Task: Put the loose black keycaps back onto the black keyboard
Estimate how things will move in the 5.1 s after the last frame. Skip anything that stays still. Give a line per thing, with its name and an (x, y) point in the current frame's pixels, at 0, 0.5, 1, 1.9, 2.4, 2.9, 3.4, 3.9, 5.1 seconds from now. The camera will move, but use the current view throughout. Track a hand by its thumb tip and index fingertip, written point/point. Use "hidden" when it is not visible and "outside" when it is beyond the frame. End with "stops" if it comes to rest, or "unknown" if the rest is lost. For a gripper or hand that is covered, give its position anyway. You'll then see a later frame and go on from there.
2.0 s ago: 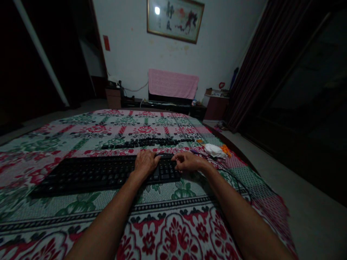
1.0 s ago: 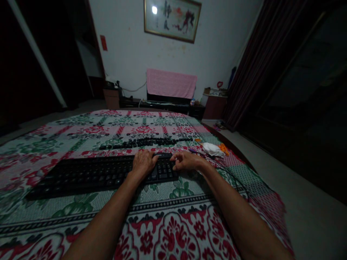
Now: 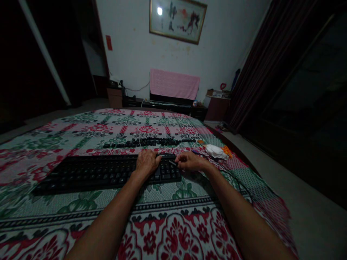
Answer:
left hand: (162, 157)/(157, 155) (161, 157)/(157, 155) (169, 157)/(171, 154) (167, 156)/(170, 151) (168, 158)/(172, 152) (157, 153)/(161, 151) (157, 157)/(160, 155) (157, 157)/(160, 155) (167, 165)/(176, 162)
right hand: (180, 167)/(177, 164) (177, 165)/(175, 164) (175, 160)/(174, 159) (171, 165)/(166, 156) (172, 166)/(168, 157) (180, 167)/(177, 162) (179, 170)/(176, 165) stops

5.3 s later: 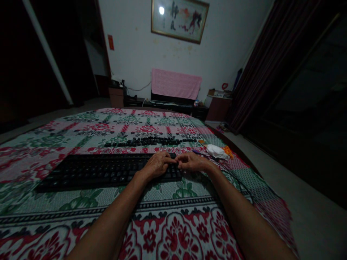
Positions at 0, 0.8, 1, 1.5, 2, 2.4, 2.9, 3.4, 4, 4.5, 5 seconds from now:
left hand: (166, 164)/(177, 163) (168, 164)/(176, 163) (167, 164)/(177, 163) (167, 165)/(177, 163) (165, 159)/(171, 156) (163, 158)/(169, 156) (164, 158)/(168, 158) (164, 158)/(168, 158) (159, 156)/(161, 156) stops

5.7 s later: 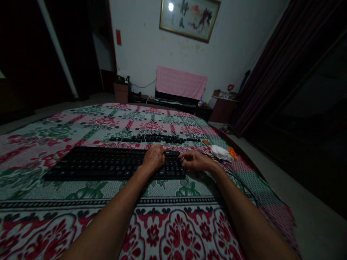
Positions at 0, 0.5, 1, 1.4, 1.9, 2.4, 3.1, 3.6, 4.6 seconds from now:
left hand: (163, 154)/(166, 153) (164, 154)/(166, 153) (163, 154)/(166, 152) (163, 154)/(167, 152) (163, 154)/(167, 153) (163, 154)/(167, 152) (147, 151)/(147, 150) (137, 153)/(139, 150) (137, 152)/(140, 148)
right hand: (184, 165)/(179, 161) (183, 165)/(179, 161) (183, 165)/(180, 160) (182, 165)/(180, 161) (181, 161)/(180, 159) (182, 162)/(180, 160) (186, 157)/(184, 158) stops

